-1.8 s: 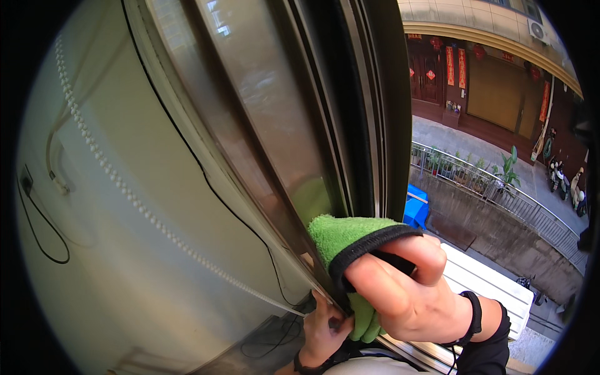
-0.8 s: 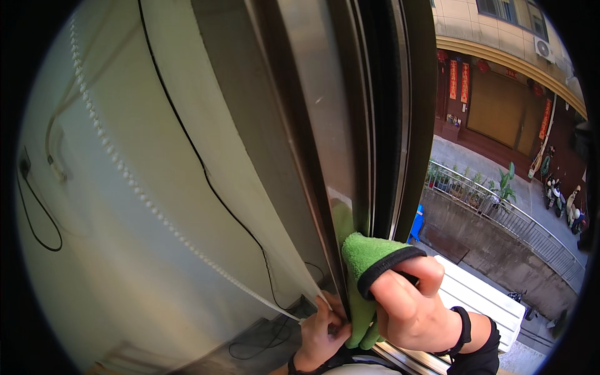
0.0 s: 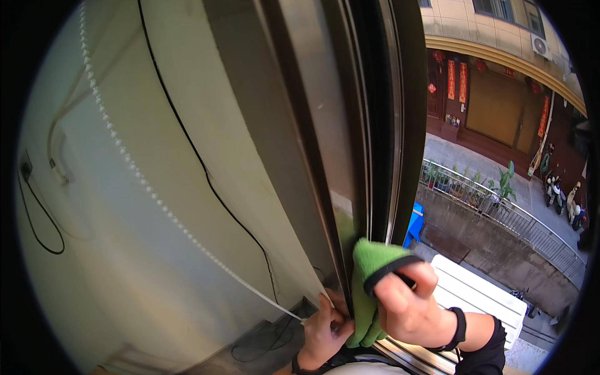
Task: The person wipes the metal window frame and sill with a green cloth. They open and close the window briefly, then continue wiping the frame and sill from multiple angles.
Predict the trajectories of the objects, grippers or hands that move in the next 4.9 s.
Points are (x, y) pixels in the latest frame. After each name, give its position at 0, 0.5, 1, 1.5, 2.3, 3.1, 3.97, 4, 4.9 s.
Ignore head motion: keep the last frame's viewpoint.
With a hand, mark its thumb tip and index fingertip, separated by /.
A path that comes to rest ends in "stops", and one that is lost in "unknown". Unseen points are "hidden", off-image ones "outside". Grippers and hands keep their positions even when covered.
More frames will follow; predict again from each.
green cloth with black trim: (374, 267) (416, 302) (374, 276) (375, 304) (359, 312) (379, 302) (363, 303) (363, 303) (361, 315)
left hand: (354, 318)/(320, 289) (359, 318)/(325, 290) (355, 318)/(323, 289) (359, 317)/(327, 288) (343, 325)/(316, 294) (353, 318)/(328, 287) (352, 319)/(335, 297) (352, 319)/(333, 295) (342, 320)/(322, 289)
right hand: (390, 293)/(367, 273) (418, 307)/(403, 295) (372, 300)/(363, 274) (384, 318)/(366, 304) (376, 340)/(360, 313) (390, 331)/(364, 319) (356, 295)/(367, 290) (357, 293)/(369, 290) (357, 308)/(368, 309)

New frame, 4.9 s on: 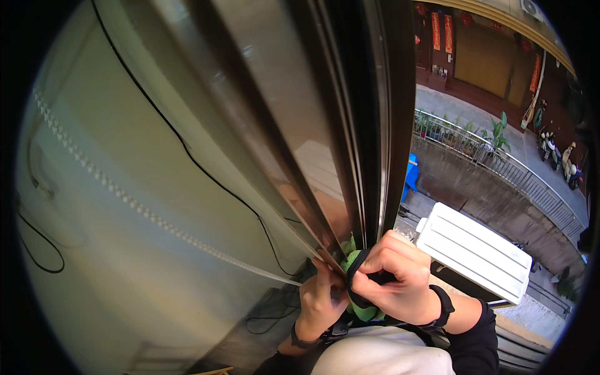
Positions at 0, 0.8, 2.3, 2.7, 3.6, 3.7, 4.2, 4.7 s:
green cloth with black trim: (359, 277) (357, 269) (375, 273) (383, 271) (392, 273) (394, 271) (396, 280) (402, 273)
left hand: (342, 281)/(314, 249) (329, 279)/(327, 259) (327, 281)/(332, 280) (323, 285)/(330, 285) (319, 285)/(329, 284) (320, 284)/(327, 281) (318, 285)/(318, 268) (310, 286)/(312, 270)
right hand: (353, 268)/(366, 269) (348, 294)/(345, 280) (369, 295)/(372, 278) (376, 292)/(366, 277) (384, 297)/(371, 282) (383, 297)/(371, 283) (382, 297)/(369, 283) (381, 307)/(367, 297)

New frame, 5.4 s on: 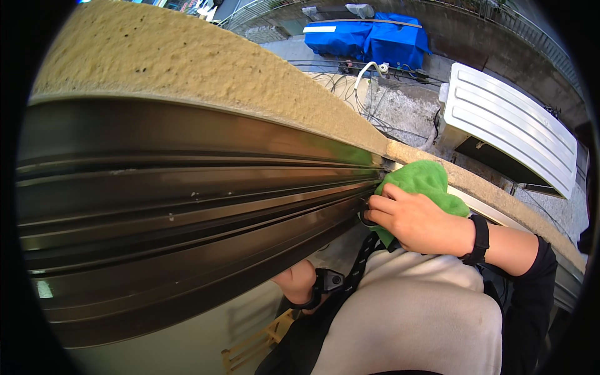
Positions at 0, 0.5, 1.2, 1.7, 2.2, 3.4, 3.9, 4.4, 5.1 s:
green cloth with black trim: (412, 190) (412, 192) (414, 192) (416, 191) (408, 203) (540, 314) (454, 239) (453, 246) (452, 245)
left hand: (274, 239)/(258, 220) (272, 238)/(259, 221) (275, 235)/(259, 220) (275, 235)/(256, 220) (274, 235)/(250, 220) (316, 216)/(229, 207) (309, 221)/(229, 209) (305, 226)/(232, 220) (310, 225)/(233, 218)
right hand: (389, 229)/(371, 216) (386, 240)/(365, 227) (386, 235)/(374, 225) (394, 231)/(373, 220) (418, 258)/(400, 252) unknown

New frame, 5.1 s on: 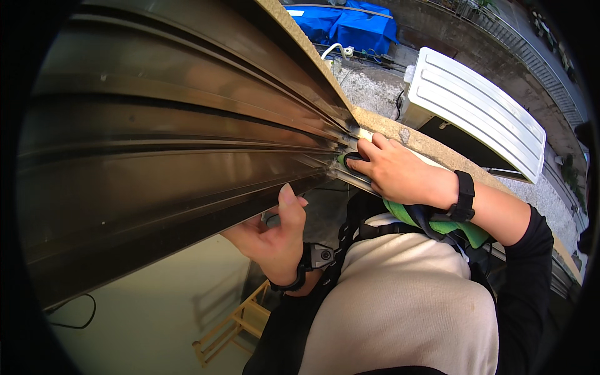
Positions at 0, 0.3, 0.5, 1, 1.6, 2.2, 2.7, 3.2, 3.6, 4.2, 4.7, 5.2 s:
green cloth with black trim: (422, 215) (422, 213) (421, 216) (424, 216) (455, 215) (482, 218) (510, 221) (440, 206) (438, 209) (441, 209) (443, 211) (444, 216)
left hand: (272, 186)/(187, 182) (278, 185)/(193, 182) (270, 187)/(189, 183) (278, 188)/(192, 181) (270, 187)/(186, 175) (273, 183)/(191, 167) (271, 184)/(189, 171) (281, 186)/(211, 179) (280, 185)/(209, 178) (279, 186)/(205, 181) (275, 189)/(194, 187) (277, 191)/(196, 188)
right hand: (372, 179)/(352, 162) (370, 179)/(350, 160) (374, 180)/(356, 164) (427, 200)/(406, 188) (452, 234)/(443, 220) unknown

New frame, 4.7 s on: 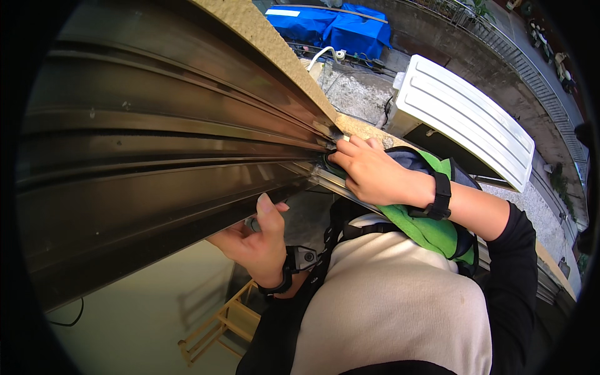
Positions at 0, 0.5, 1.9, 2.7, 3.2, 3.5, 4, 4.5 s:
green cloth with black trim: (424, 217) (425, 222) (420, 217) (436, 215) (424, 220) (421, 217) (414, 214) (402, 200)
left hand: (259, 194)/(183, 190) (261, 196)/(185, 192) (264, 196)/(185, 189) (255, 196)/(181, 186) (259, 194)/(198, 177) (262, 192)/(207, 176) (260, 193)/(203, 177) (260, 193)/(189, 177)
right hand: (348, 178)/(334, 161) (341, 177)/(336, 164) (363, 186)/(356, 174) (433, 202)/(412, 179) (408, 224)/(398, 207) (395, 227)/(385, 213) (392, 212)/(379, 184) (402, 198)/(409, 173)

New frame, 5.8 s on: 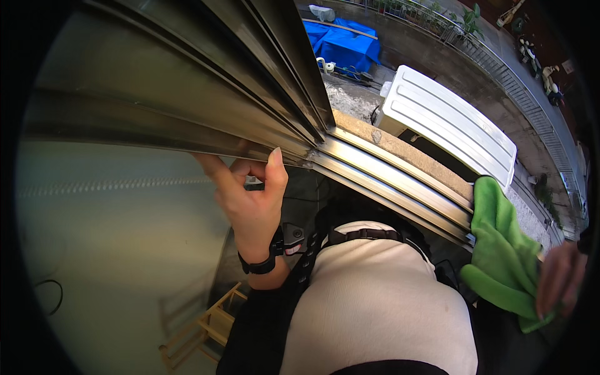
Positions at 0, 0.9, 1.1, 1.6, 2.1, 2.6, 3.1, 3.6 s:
green cloth with black trim: (504, 258) (398, 206) (396, 207) (404, 210) (398, 203) (395, 207) (393, 207) (390, 207)
left hand: (273, 154)/(188, 137) (260, 160)/(174, 149) (268, 162)/(179, 150) (261, 158)/(174, 148) (257, 156)/(174, 146) (250, 158)/(180, 142) (273, 162)/(195, 143) (274, 163)/(192, 147)
right hand: (549, 310)/(556, 249) (327, 197)/(313, 169) (326, 192)/(317, 171) (348, 199)/(333, 178) (329, 188)/(315, 170) (328, 197)/(308, 168) (327, 194)/(311, 168) (321, 197)/(303, 170)

